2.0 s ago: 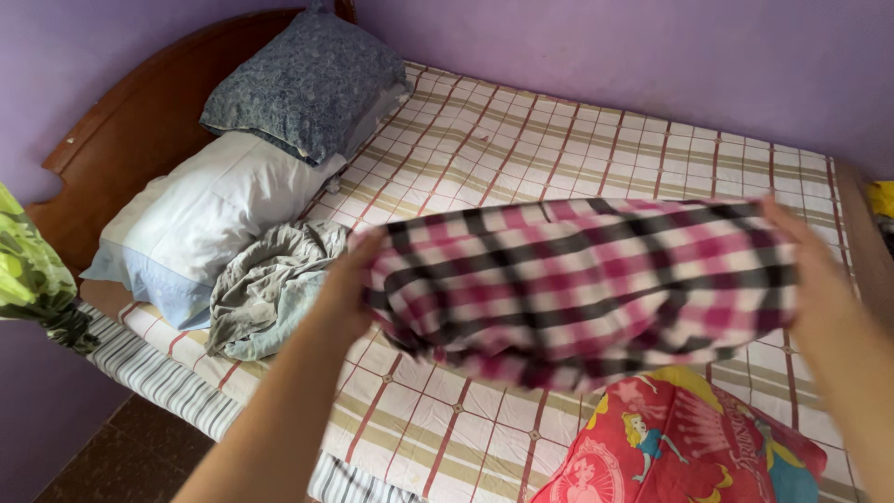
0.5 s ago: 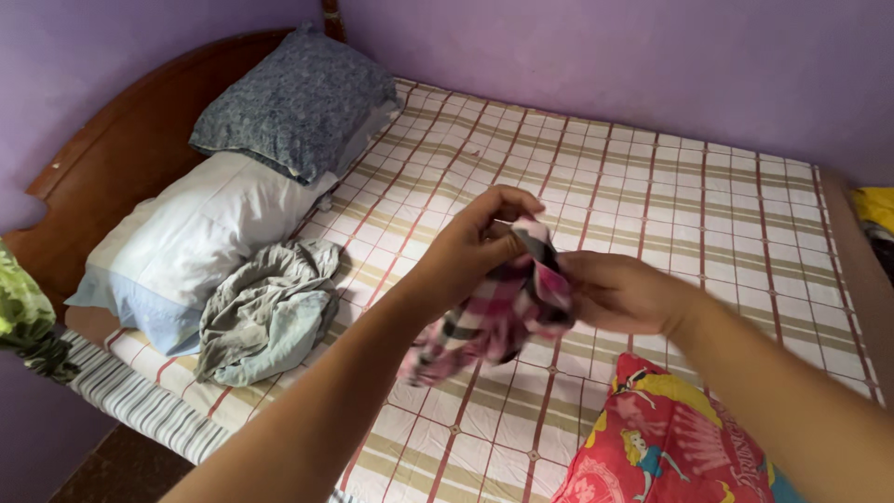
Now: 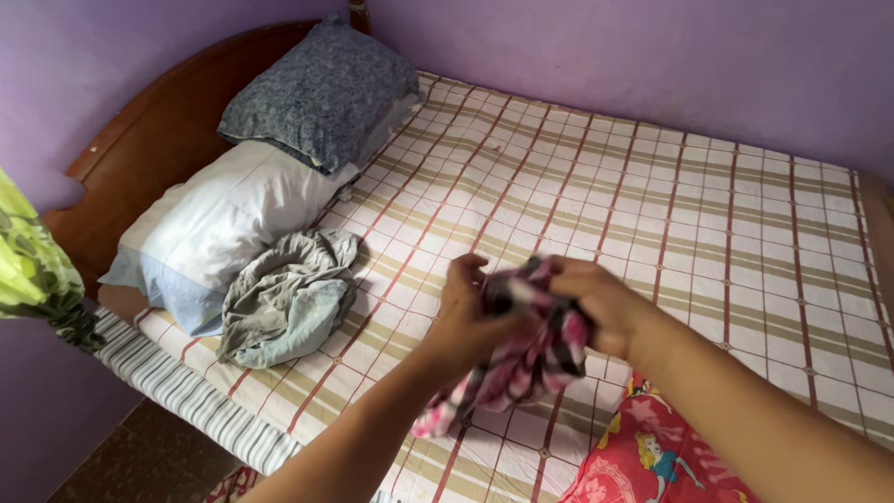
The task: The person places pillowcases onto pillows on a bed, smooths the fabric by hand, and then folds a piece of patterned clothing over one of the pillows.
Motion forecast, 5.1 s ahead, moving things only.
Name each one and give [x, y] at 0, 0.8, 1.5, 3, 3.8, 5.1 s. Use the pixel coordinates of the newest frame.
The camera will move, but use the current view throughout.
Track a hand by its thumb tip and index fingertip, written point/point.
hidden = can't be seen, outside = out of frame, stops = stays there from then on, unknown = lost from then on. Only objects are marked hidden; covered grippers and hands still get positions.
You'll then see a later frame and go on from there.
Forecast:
pink and black plaid pillowcase: [514, 347] [524, 352] [402, 311] [459, 271] [453, 395] [464, 362]
left hand: [521, 313]/[488, 268] [457, 242]/[456, 249] [326, 217]/[325, 215] [339, 333]/[358, 327] [410, 366]/[421, 351] [482, 330]/[482, 296]
right hand: [542, 292]/[520, 280] [587, 299]/[534, 297] [523, 388]/[537, 371] [577, 396]/[574, 385] [518, 369]/[519, 362] [517, 324]/[512, 314]

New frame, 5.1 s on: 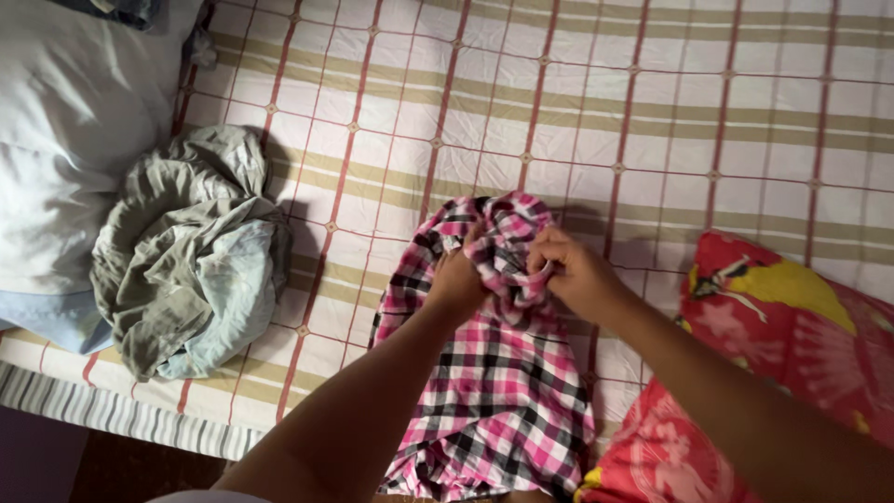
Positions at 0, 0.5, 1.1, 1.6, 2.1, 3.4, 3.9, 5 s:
pink and black plaid pillowcase: [489, 356] [562, 370] hidden hidden hidden outside hidden outside
left hand: [498, 288]/[486, 234] [358, 159]/[362, 154] unknown
right hand: [551, 276]/[543, 267] outside unknown

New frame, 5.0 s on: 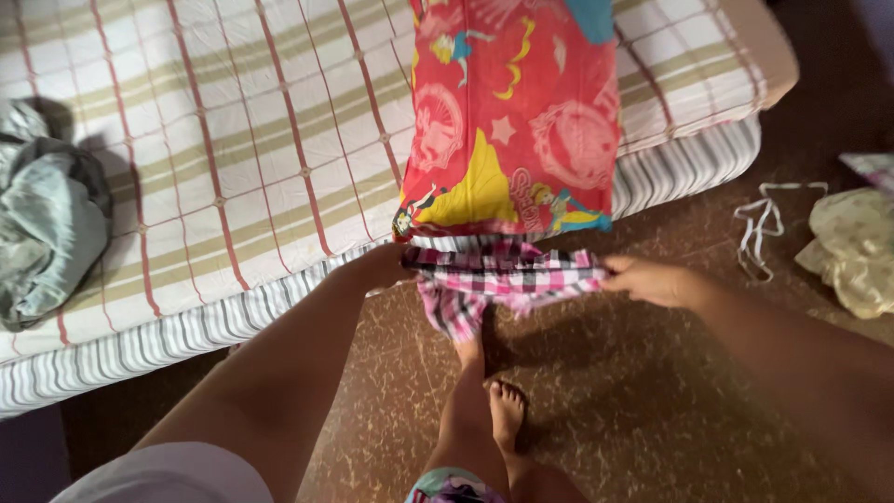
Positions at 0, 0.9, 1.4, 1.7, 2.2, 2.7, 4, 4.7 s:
pink and black plaid pillowcase: [496, 279] [517, 228] [533, 198] [540, 199] [535, 180] [540, 177] [551, 207] [543, 248]
red princess print pillow: [514, 105] [517, 92] [522, 62] [524, 68] [524, 56] [526, 64] [529, 86] [529, 105]
left hand: [417, 278]/[422, 267] [432, 204]/[436, 221] [451, 145]/[468, 155] [448, 171]/[472, 192] [431, 129]/[437, 132] [438, 127]/[444, 139] [470, 187]/[484, 197] [449, 250]/[450, 244]
right hand: [599, 283]/[588, 275] [632, 199]/[633, 177] [640, 162]/[621, 165] [636, 143]/[617, 141] [639, 107]/[625, 105] [634, 106]/[618, 114] [649, 166]/[628, 171] [625, 229]/[621, 231]

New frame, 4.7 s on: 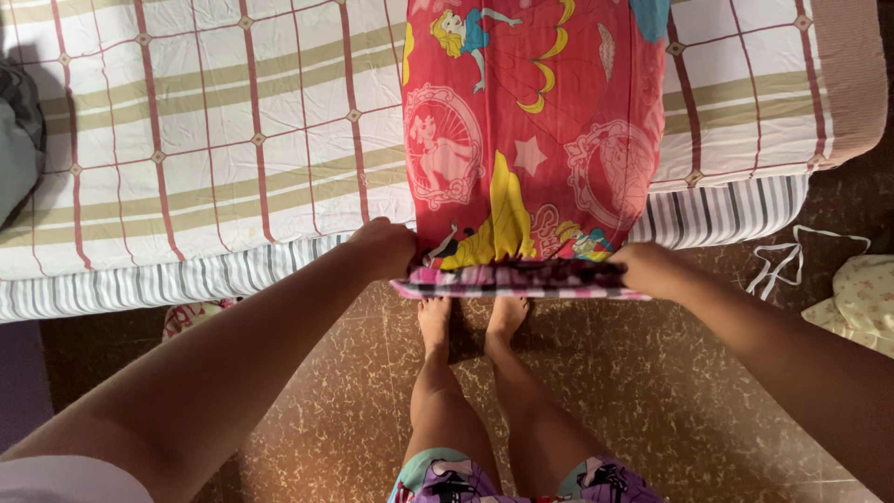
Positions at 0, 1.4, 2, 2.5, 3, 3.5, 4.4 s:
pink and black plaid pillowcase: [517, 282] [506, 257] [510, 264] [504, 241] [531, 193] [541, 172] [532, 198]
red princess print pillow: [531, 112] [536, 95] [525, 102] [535, 87] [536, 49] [535, 32] [543, 46]
left hand: [407, 272]/[411, 263] [411, 186]/[420, 220] [401, 276]/[409, 244] [398, 194]/[389, 174] [403, 117]/[412, 138] [404, 99]/[414, 107] [441, 104]/[453, 102]
right hand: [616, 274]/[612, 273] [624, 231]/[628, 204] [641, 242]/[662, 231] [637, 237]/[648, 213] [660, 139]/[660, 142] [691, 78]/[684, 70] [659, 67]/[675, 73]

